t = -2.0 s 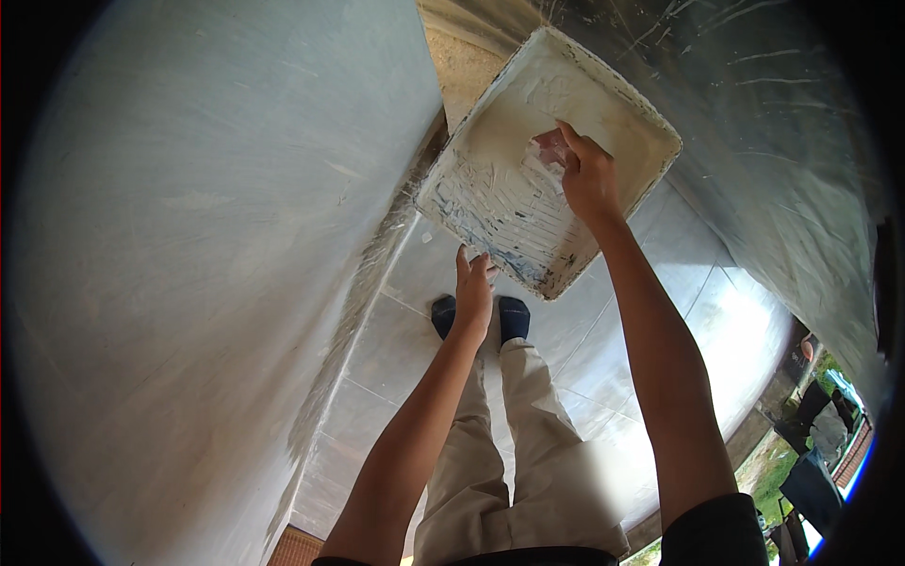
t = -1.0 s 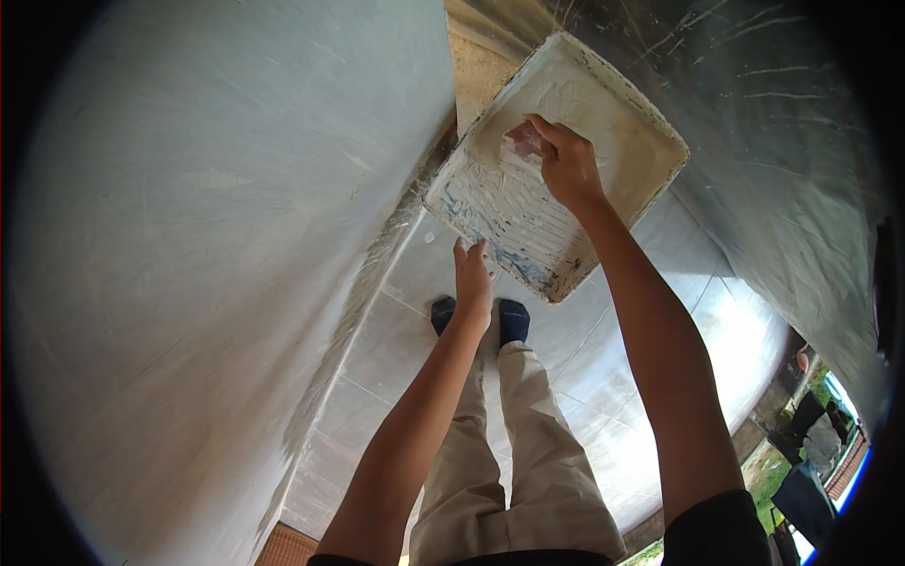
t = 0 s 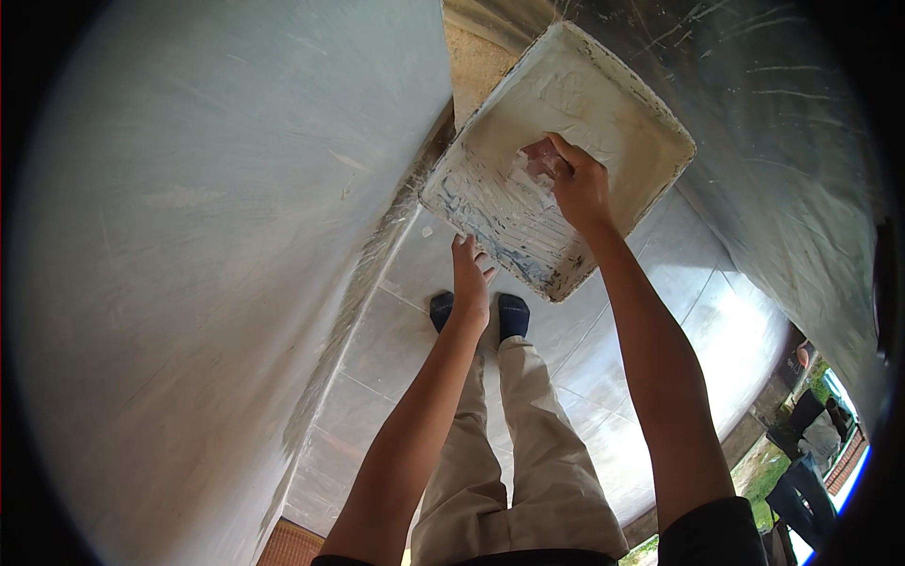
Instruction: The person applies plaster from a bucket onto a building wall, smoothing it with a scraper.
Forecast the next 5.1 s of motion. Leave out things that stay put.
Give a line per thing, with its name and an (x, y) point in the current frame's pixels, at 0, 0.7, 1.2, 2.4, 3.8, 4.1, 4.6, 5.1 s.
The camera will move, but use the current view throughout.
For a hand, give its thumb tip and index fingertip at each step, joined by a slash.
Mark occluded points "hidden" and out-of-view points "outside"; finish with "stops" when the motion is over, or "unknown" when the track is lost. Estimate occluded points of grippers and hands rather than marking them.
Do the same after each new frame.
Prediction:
right hand: (552, 164)/(540, 134) (566, 166)/(559, 135) (547, 177)/(545, 145) unknown

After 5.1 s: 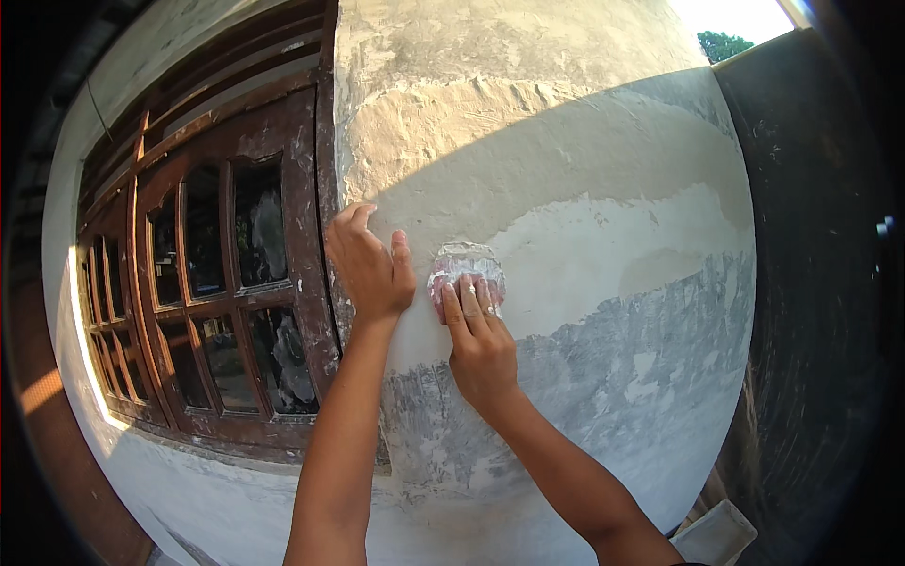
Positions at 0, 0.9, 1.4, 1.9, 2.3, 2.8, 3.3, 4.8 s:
small red plaster scraper: (467, 280) (506, 199) (466, 223) (479, 211) (467, 228) (479, 229) (511, 192) (525, 202)
left hand: (400, 234)/(372, 203) (416, 238)/(390, 205) (417, 237)/(391, 208) (415, 237)/(391, 208) (415, 238)/(388, 208) (411, 240)/(391, 209) (416, 239)/(389, 209) (421, 242)/(394, 211)
right hand: (459, 326)/(452, 285) (520, 202)/(512, 146) (482, 212)/(474, 171) (490, 206)/(495, 164) (484, 215)/(487, 173) (494, 220)/(497, 179) (504, 191)/(514, 153) (516, 199)/(531, 162)

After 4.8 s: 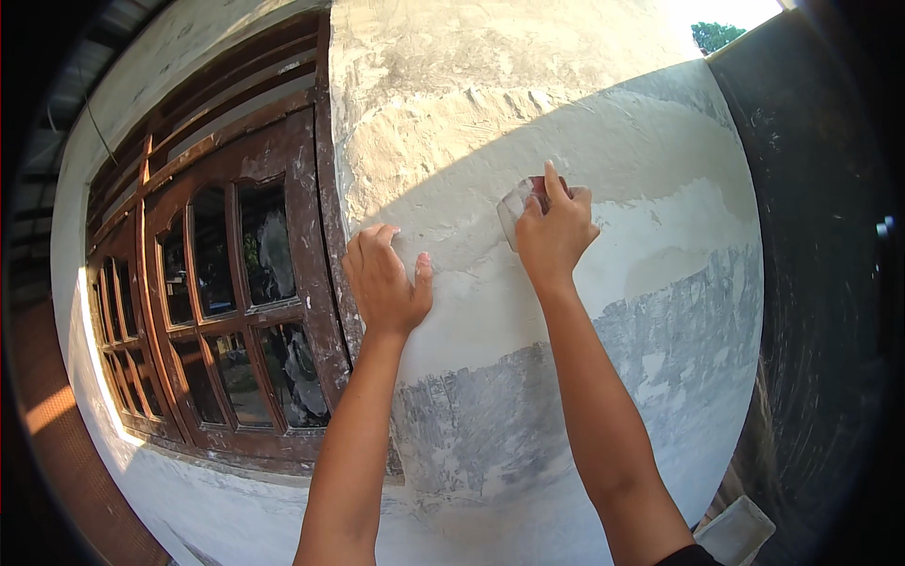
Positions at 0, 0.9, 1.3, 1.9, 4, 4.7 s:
small red plaster scraper: (525, 209) (518, 233) (518, 235) (522, 229) (803, 383) (771, 503)
left hand: (424, 255)/(396, 227) (426, 258)/(399, 227) (427, 259)/(401, 229) (428, 260)/(402, 230) (777, 387)/(780, 367) (748, 498)/(757, 478)
right hand: (516, 207)/(528, 170) (513, 234)/(526, 195) (517, 238)/(535, 198) (515, 229)/(540, 192) (811, 381)/(817, 357) (779, 500)/(784, 485)

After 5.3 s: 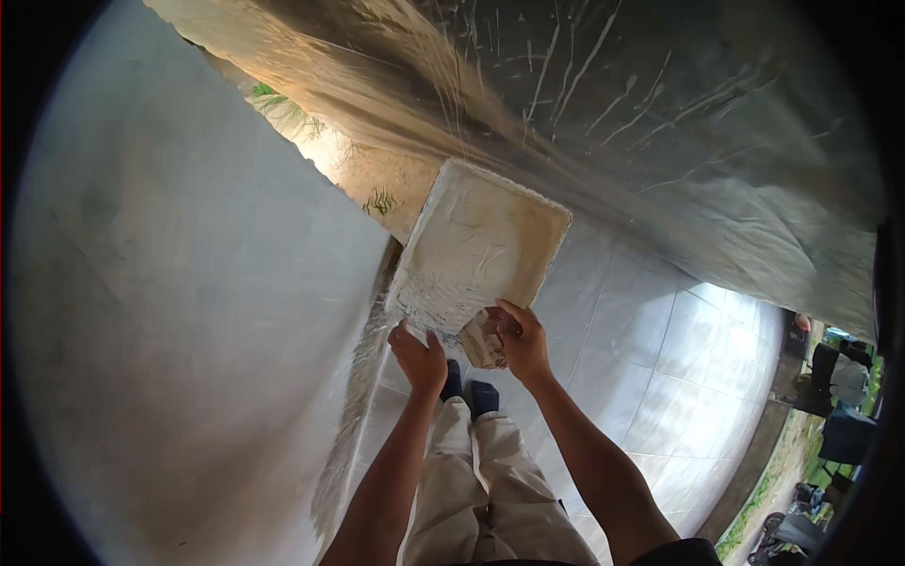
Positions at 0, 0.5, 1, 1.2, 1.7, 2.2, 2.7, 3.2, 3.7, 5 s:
small red plaster scraper: (486, 337) (499, 293) (440, 251) (432, 257) (437, 265) (466, 252) (457, 257) (464, 256) (469, 263) (453, 280)
left hand: (430, 336)/(407, 323) (416, 324)/(420, 331) (416, 334)/(419, 336) (415, 337)/(419, 338) (418, 336)/(425, 340) (421, 337)/(427, 341) (421, 340)/(431, 341) (422, 339)/(434, 340) (421, 338)/(432, 342) (416, 332)/(424, 336)
right hand: (503, 326)/(500, 302) (516, 290)/(521, 269) (453, 253)/(439, 238) (448, 259)/(429, 244) (451, 263)/(432, 249) (475, 255)/(466, 238) (471, 256)/(457, 241) (472, 254)/(463, 240) (477, 260)/(472, 243) (463, 279)/(461, 258)

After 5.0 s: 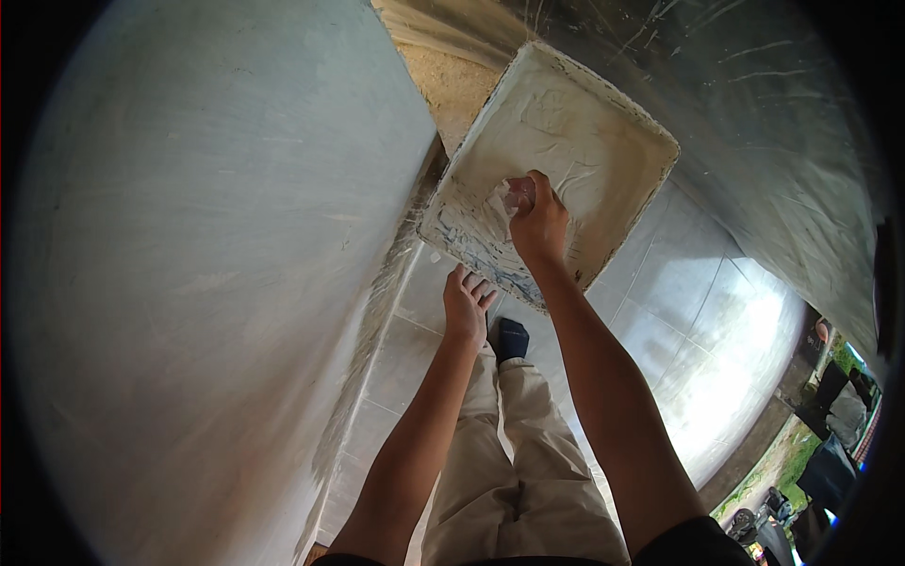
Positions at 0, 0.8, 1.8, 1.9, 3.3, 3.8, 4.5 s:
small red plaster scraper: (513, 200) (578, 158) hidden hidden hidden hidden hidden
left hand: (457, 263)/(461, 266) (447, 215)/(441, 201) unknown
right hand: (526, 200)/(527, 172) (597, 157)/(613, 131) unknown

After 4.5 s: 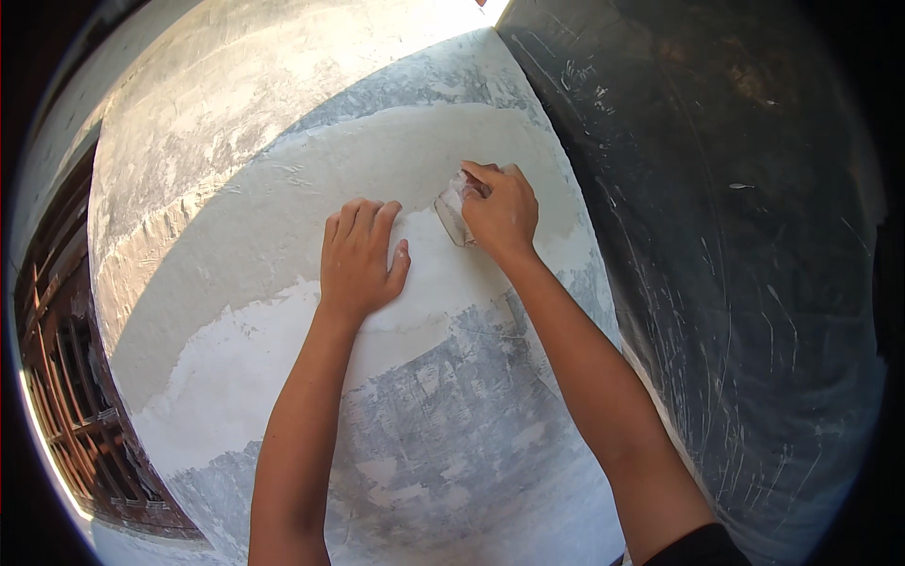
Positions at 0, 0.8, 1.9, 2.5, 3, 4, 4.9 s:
small red plaster scraper: (460, 207) (473, 199) (484, 187) (469, 187) (511, 198) (490, 188) (508, 182)
right hand: (475, 193)/(468, 168) (486, 182)/(472, 162) (493, 175)/(486, 153) (489, 175)/(484, 151) (510, 183)/(505, 160) (499, 174)/(492, 151) (504, 172)/(498, 149)

